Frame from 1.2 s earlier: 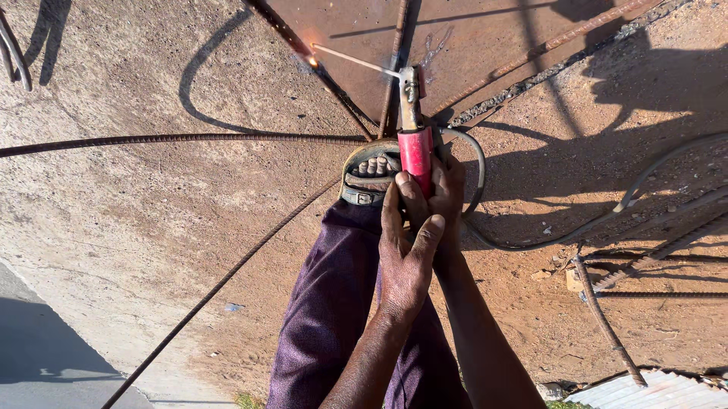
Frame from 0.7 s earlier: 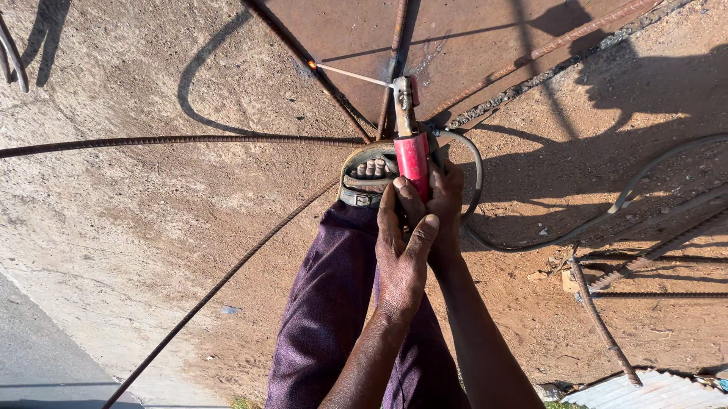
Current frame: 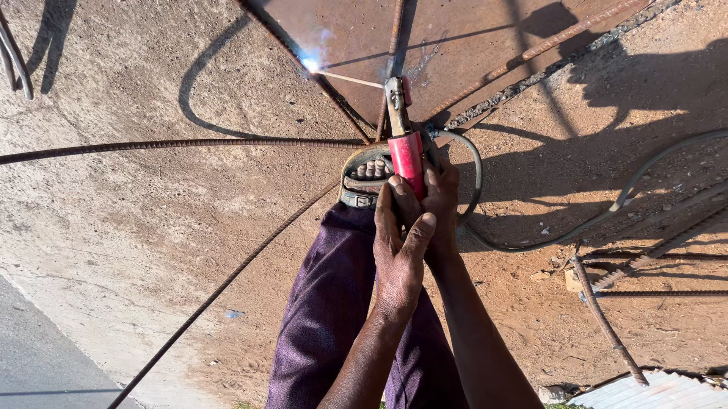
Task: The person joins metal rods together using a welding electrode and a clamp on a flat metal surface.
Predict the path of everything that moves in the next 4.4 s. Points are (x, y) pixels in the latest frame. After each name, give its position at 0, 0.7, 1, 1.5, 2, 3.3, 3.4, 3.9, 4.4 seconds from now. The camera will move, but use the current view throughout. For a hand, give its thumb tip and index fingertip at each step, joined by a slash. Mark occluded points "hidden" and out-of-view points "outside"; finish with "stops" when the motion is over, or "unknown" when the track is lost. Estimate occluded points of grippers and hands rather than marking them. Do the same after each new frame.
red-handled welding electrode holder: (405, 148) (404, 149) (403, 147) (411, 145) (404, 148) (403, 148) (403, 147) (404, 147) (452, 169)
left hand: (430, 216)/(386, 185) (429, 215)/(385, 187) (428, 214)/(385, 184) (431, 215)/(387, 184) (430, 213)/(381, 187) (432, 213)/(383, 187) (431, 214)/(382, 187) (431, 215)/(382, 190) (461, 223)/(420, 179)
right hand: (395, 183)/(415, 164) (393, 183)/(411, 162) (391, 181)/(407, 164) (400, 181)/(417, 161) (396, 184)/(416, 163) (392, 186)/(410, 165) (393, 186)/(411, 165) (399, 182)/(413, 162) (437, 189)/(449, 179)

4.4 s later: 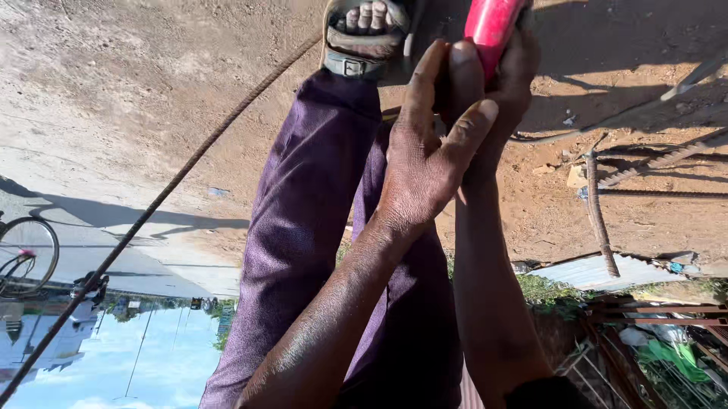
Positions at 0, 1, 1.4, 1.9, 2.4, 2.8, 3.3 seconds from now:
red-handled welding electrode holder: (491, 23) (455, 22) (454, 22) (515, 43) (540, 140) (546, 158) (544, 155)
left hand: (497, 109)/(440, 40) (468, 118)/(417, 68) (468, 115)/(420, 70) (497, 111)/(449, 55) (343, 58)/(335, 27) outside/(340, 4) outside
right hand: (462, 59)/(479, 44) (434, 69)/(449, 58) (438, 72)/(448, 54) (486, 75)/(501, 61) (507, 168)/(508, 152) (516, 185)/(515, 163) (513, 184)/(512, 162)

